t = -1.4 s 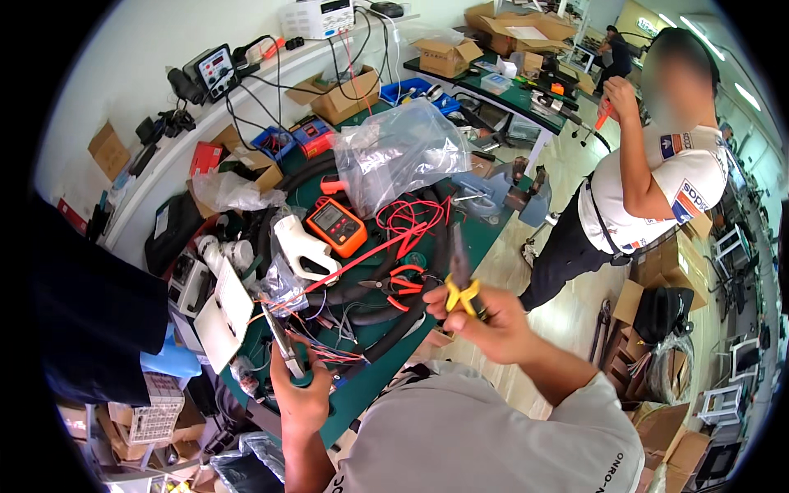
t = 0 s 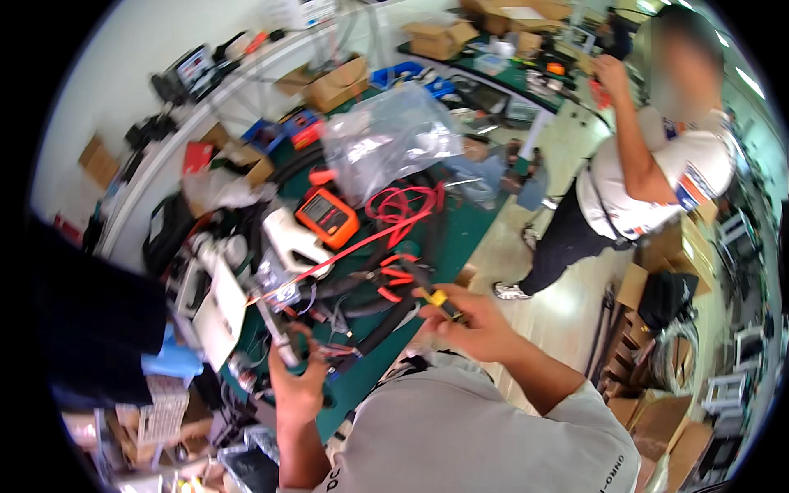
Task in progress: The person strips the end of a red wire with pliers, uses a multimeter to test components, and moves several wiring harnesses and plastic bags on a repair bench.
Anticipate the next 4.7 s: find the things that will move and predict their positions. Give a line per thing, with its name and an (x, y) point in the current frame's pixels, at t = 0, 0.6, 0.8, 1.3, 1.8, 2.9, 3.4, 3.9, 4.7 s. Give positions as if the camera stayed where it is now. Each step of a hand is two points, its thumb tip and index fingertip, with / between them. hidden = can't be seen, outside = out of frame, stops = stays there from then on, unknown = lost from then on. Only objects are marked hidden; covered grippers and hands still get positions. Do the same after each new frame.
yellow-handled needle-nose pliers: (434, 296) (512, 229) (511, 235) (515, 252) (511, 260) (429, 289) (331, 282) (413, 259) (416, 256)
green-handled pliers: (287, 350) (291, 354) (287, 358) (286, 364) (286, 367) (267, 321) (201, 313) (299, 434) (328, 453)
red wire with stripped end: (345, 253) (359, 271) (363, 277) (366, 290) (368, 299) (307, 283) (223, 273) (317, 360) (338, 372)
left hand: (318, 352)/(307, 332) (319, 365)/(311, 342) (319, 371)/(311, 348) (319, 377)/(311, 353) (318, 381)/(313, 359) (292, 328)/(285, 311) (225, 323)/(220, 313) (315, 443)/(301, 425) (344, 460)/(324, 440)
right hand: (440, 327)/(426, 316) (546, 250)/(541, 221) (544, 256)/(542, 233) (547, 269)/(545, 244) (543, 275)/(545, 254) (462, 305)/(465, 292) (355, 300)/(362, 285) (429, 254)/(426, 239) (434, 248)/(430, 236)

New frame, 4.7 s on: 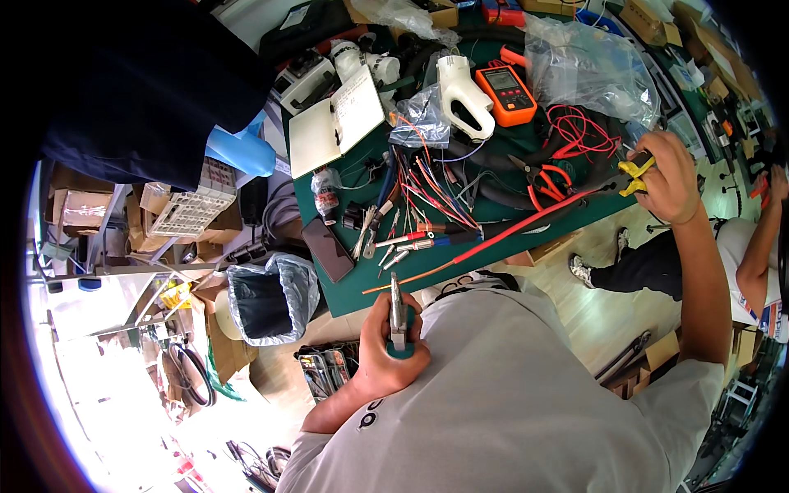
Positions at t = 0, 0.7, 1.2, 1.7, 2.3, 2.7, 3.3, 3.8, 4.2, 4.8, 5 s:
yellow-handled needle-nose pliers: (625, 179) (624, 188) (616, 167) (617, 227) (617, 227) (603, 207) (580, 212) (539, 189) (466, 255) (409, 327) (404, 347)
green-handled pliers: (398, 327) (394, 289) (369, 265) (488, 173) (525, 159) (510, 152) (514, 155) stops
red wire with stripped end: (493, 240) (487, 211) (504, 86) (570, 113) (572, 128) (557, 118) (524, 110) (441, 195) (351, 289) (301, 342) (306, 357)
left hand: (420, 344)/(413, 312) (418, 312)/(416, 281) (397, 298)/(389, 220) (519, 178)/(501, 158) (547, 152)/(536, 150) (532, 138)/(522, 147) (536, 102)/(547, 100) (435, 204)/(438, 198) (344, 296)/(348, 289) (296, 346)/(296, 339) (302, 362)/(304, 354)
right hand: (639, 183)/(654, 172) (638, 188)/(651, 180) (613, 185)/(626, 180) (610, 242)/(610, 249) (613, 241)/(609, 250) (605, 219)/(600, 234) (585, 231)/(574, 229) (563, 212)/(537, 199) (492, 278)/(472, 274) (432, 347)/(419, 331) (431, 367)/(401, 328)

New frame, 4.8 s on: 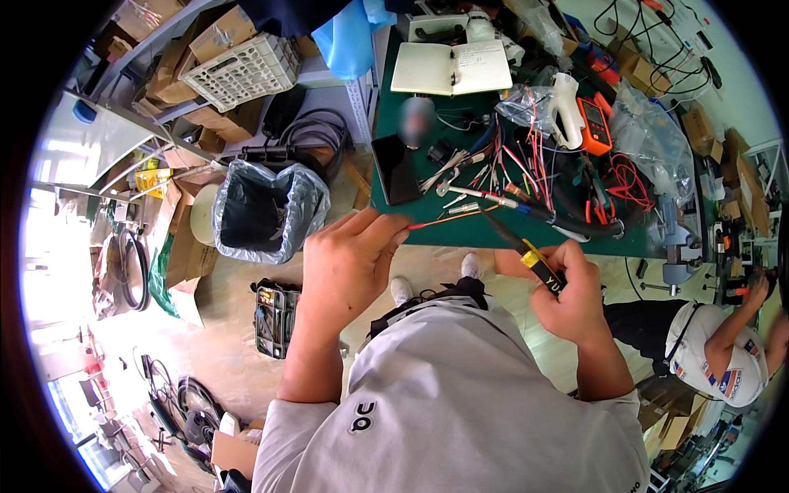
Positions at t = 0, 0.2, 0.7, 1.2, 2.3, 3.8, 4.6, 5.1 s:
yellow-handled needle-nose pliers: (528, 255) (526, 270) (563, 292) (593, 290) (580, 292) (602, 292) (610, 343) (620, 338)
red wire with stripped end: (413, 227) (416, 246) (434, 268) (463, 264) (471, 268) (477, 258) (464, 296) (451, 294)
left hand: (401, 230)/(409, 220) (404, 252)/(415, 241) (425, 273)/(435, 267) (428, 270)/(456, 256) (425, 271)/(460, 256) (433, 257)/(461, 239) (423, 306)/(411, 301) (451, 283)/(386, 256)
right hand: (541, 282)/(541, 259) (543, 298)/(540, 247) (587, 314)/(605, 291) (618, 296)/(635, 296) (617, 305)/(630, 298) (634, 292)/(652, 264) (640, 340)/(672, 315) (663, 309)/(680, 312)

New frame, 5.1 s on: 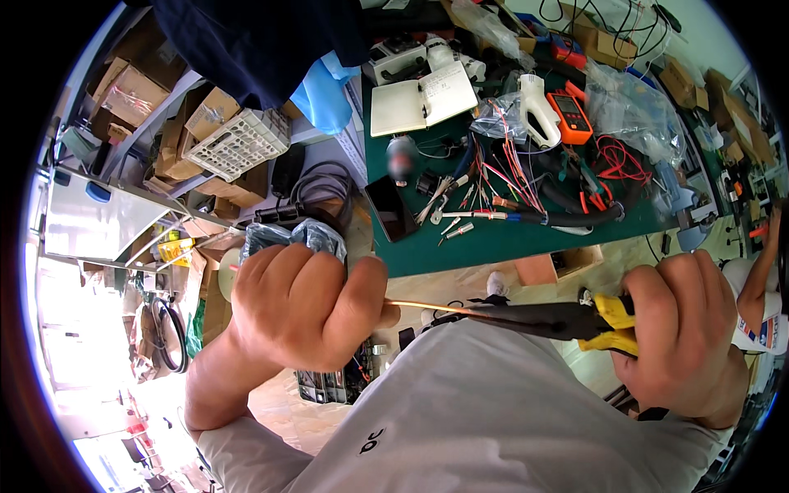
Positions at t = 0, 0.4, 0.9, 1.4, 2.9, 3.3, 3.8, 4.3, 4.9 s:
yellow-handled needle-nose pliers: (589, 323) (614, 329) (632, 228) (415, 267) (402, 293) (406, 304) (411, 315) (410, 314) (445, 302)
red wire with stripped end: (387, 302) (344, 285) (450, 106) (339, 230) (318, 246) (318, 260) (313, 267) (308, 269) (340, 246)
left hand: (395, 295)/(343, 280) (327, 267)/(276, 254) (232, 174)/(263, 173) (309, 203)/(307, 201) (318, 245)/(340, 233) (307, 252)/(324, 246) (298, 255)/(315, 251) (286, 254)/(301, 247) (276, 252)/(272, 236)
right hand: (637, 284)/(651, 282) (646, 325)/(662, 281) (638, 260)/(649, 218) (429, 291)/(439, 272) (416, 320)/(410, 318) (420, 333)/(414, 329) (426, 342)/(419, 338) (426, 343)/(417, 337) (462, 330)/(450, 322)

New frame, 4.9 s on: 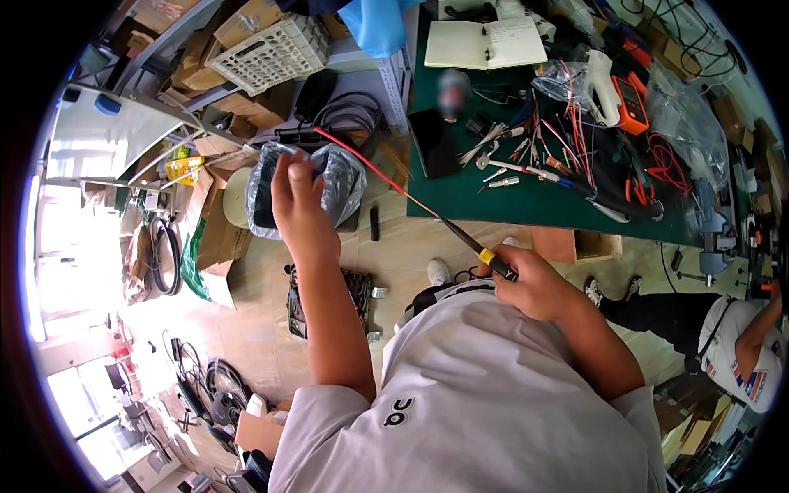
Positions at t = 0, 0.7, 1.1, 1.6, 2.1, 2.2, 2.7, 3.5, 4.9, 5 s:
yellow-handled needle-nose pliers: (485, 254) (560, 253) (580, 293) (594, 297) (661, 240) (666, 223) (657, 174) (661, 166) stops
red wire with stripped end: (376, 170) (421, 209) (457, 199) (462, 192) (469, 191) stops
left hand: (301, 165)/(296, 148) (416, 218)/(429, 210) (445, 210)/(448, 205) (450, 205)/(451, 192) (446, 204)/(445, 198) (444, 204)/(444, 198) (442, 206)/(443, 200) (443, 210)/(441, 199) (442, 202)/(436, 193) (442, 204)/(436, 194)
right hand: (500, 288)/(486, 277) (578, 273)/(565, 239) (589, 313)/(585, 288) (601, 317)/(599, 295) (655, 254)/(661, 243) (661, 237)/(669, 227) (656, 187)/(665, 176) (671, 184)/(678, 175) (592, 301)/(590, 301) (594, 301)/(592, 300)

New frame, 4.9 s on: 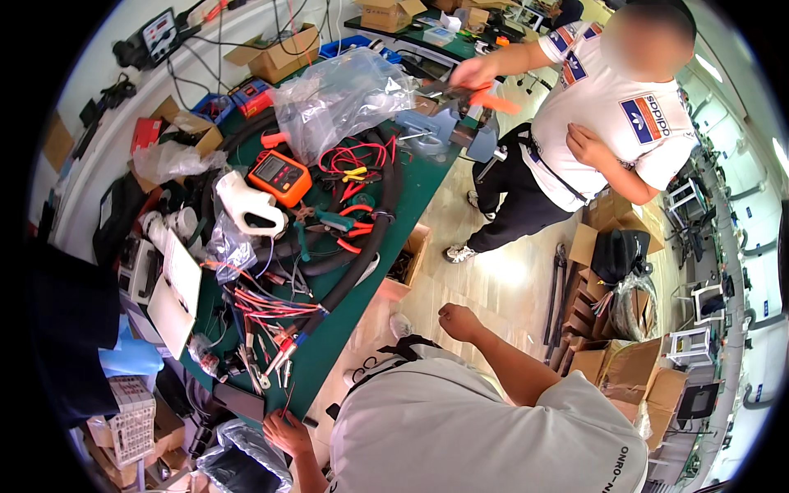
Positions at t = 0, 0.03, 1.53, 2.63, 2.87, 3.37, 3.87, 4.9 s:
orange multimeter: (280, 177) (280, 177) (280, 177) (280, 162) (295, 87) outside outside hidden
orange-handled crimping tool: (475, 96) (475, 96) (335, 118) (324, 118) stops
red and black test leads: (355, 163) (355, 163) (355, 163) (355, 163) (261, 75) (276, 54) (264, 69) (251, 67)
large clear plastic bag: (341, 99) (341, 99) (341, 99) (341, 99) (341, 99) (341, 99) (338, 118) (338, 87)
left hand: (287, 413)/(278, 413) (288, 414)/(279, 414) (313, 414)/(313, 414) (306, 417)/(319, 417) (257, 398)/(268, 395) (238, 134)/(230, 132) (323, 126)/(291, 131) (217, 16)/(229, 39)
right hand: (441, 316)/(442, 313) (442, 314)/(442, 311) (365, 169)/(372, 164) (285, 171)/(294, 147) (324, 90)/(307, 89) outside outside unknown

